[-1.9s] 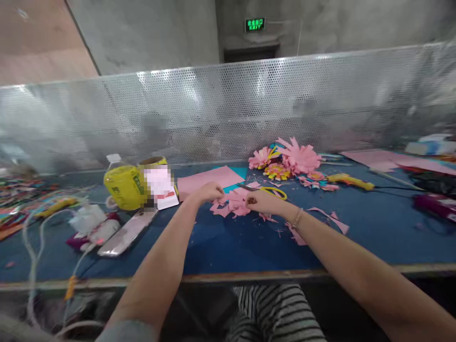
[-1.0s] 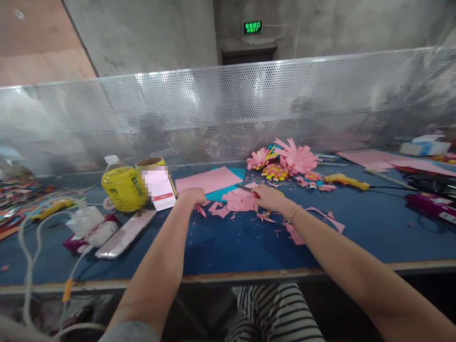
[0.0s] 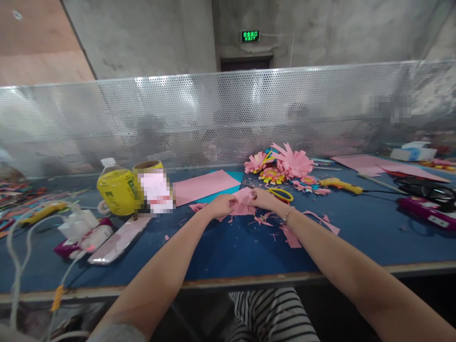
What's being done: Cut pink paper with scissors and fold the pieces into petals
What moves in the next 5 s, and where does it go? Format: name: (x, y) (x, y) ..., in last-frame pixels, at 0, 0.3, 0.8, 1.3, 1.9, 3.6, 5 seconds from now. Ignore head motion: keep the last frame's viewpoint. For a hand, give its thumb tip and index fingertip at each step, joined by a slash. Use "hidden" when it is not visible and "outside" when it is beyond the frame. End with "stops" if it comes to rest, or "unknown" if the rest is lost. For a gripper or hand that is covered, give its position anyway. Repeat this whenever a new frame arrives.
pink paper square: (244, 197) (245, 196) (246, 198) (248, 189) (247, 185) hidden (241, 193)
small pink paper rectangle: hidden (241, 216) (240, 219) (239, 221) (236, 227) stops
left hand: (233, 209)/(239, 203) (232, 213)/(242, 214) (230, 210)/(235, 205) (229, 211)/(234, 211) (235, 202)/(232, 201) (232, 194)/(235, 199) (234, 188)/(232, 185)
right hand: (246, 203)/(250, 194) (244, 204)/(251, 194) (249, 207)/(251, 196) (254, 191)/(257, 194) (252, 184)/(256, 190) unknown

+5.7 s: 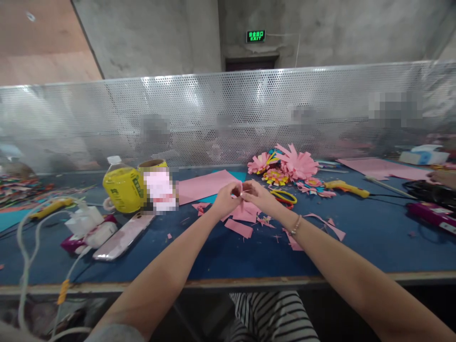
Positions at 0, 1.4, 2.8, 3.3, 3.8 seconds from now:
pink paper square: (241, 198) (233, 196) (246, 193) (250, 194) (251, 191)
left hand: (241, 196)/(241, 195) (231, 180)/(232, 184) (244, 193)/(247, 185) (244, 197)/(253, 191) (248, 194)/(250, 188)
right hand: (244, 193)/(245, 189) (242, 200)/(229, 190) (250, 182)/(246, 174) (252, 182)/(247, 182) (255, 180)/(253, 179)

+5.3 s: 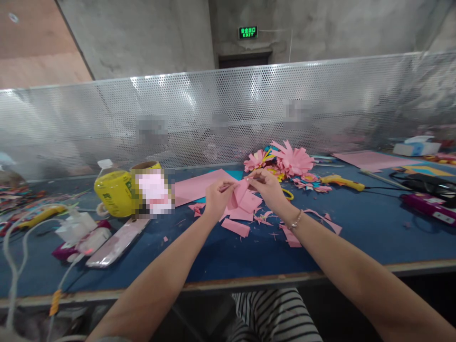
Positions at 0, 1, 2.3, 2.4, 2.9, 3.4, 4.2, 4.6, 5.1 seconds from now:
right hand: (248, 179)/(250, 179) (251, 178)/(252, 175) (253, 176)/(251, 180) (252, 177)/(251, 181) (252, 178)/(250, 181) (249, 179)/(249, 181) (249, 179)/(249, 183) (242, 187)/(248, 191) (241, 203)/(242, 200)

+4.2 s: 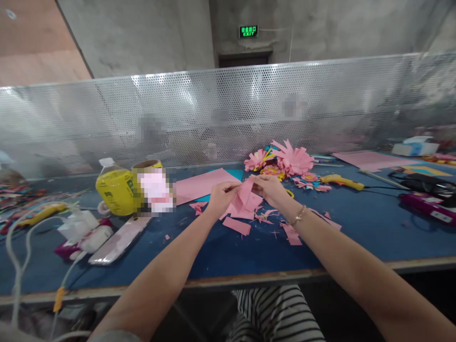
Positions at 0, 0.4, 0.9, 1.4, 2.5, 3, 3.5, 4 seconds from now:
pink paper square: (245, 191) (242, 189) (234, 187) (239, 189) (240, 182) (234, 177) (232, 174) (235, 177)
left hand: (240, 187)/(244, 184) (237, 185)/(240, 182) (231, 181)/(232, 177) (236, 184)/(238, 180) (231, 178)/(231, 174) (238, 185)/(236, 185) (231, 179)/(230, 181) (233, 181)/(232, 181)
right hand: (251, 178)/(251, 182) (244, 186)/(250, 190) (242, 202)/(243, 199) (242, 193)/(248, 195) (248, 182)/(253, 181) (246, 182)/(251, 178) (251, 180)/(252, 176) (243, 190)/(246, 188)

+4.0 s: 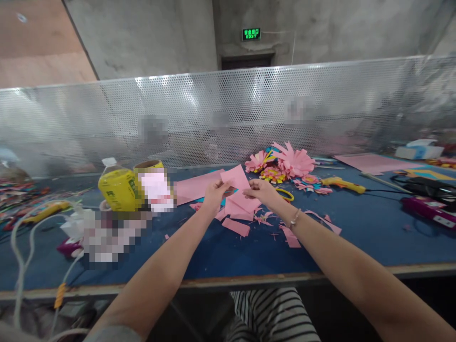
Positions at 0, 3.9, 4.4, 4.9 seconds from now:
scissors with red and yellow handles: (280, 194) (251, 191) stops
right hand: (243, 192)/(246, 189) (244, 194)/(249, 197) stops

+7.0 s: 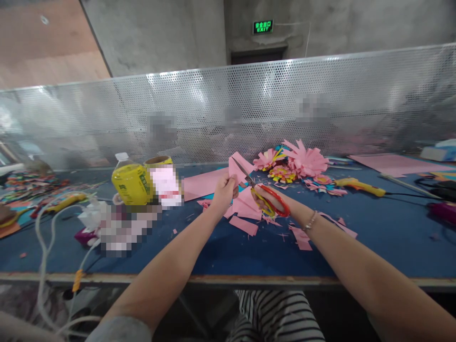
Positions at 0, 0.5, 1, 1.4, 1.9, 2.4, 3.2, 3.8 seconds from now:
pink paper square: (239, 168) (240, 168) (240, 168) (243, 170) (242, 170) (242, 171) (245, 173) (246, 178)
left hand: (238, 175)/(242, 184) (238, 175)/(242, 184) (238, 175)/(239, 183) (241, 177)/(240, 185) (240, 177)/(238, 185) (241, 177)/(239, 185) (243, 179)/(242, 188) (247, 181)/(245, 189)

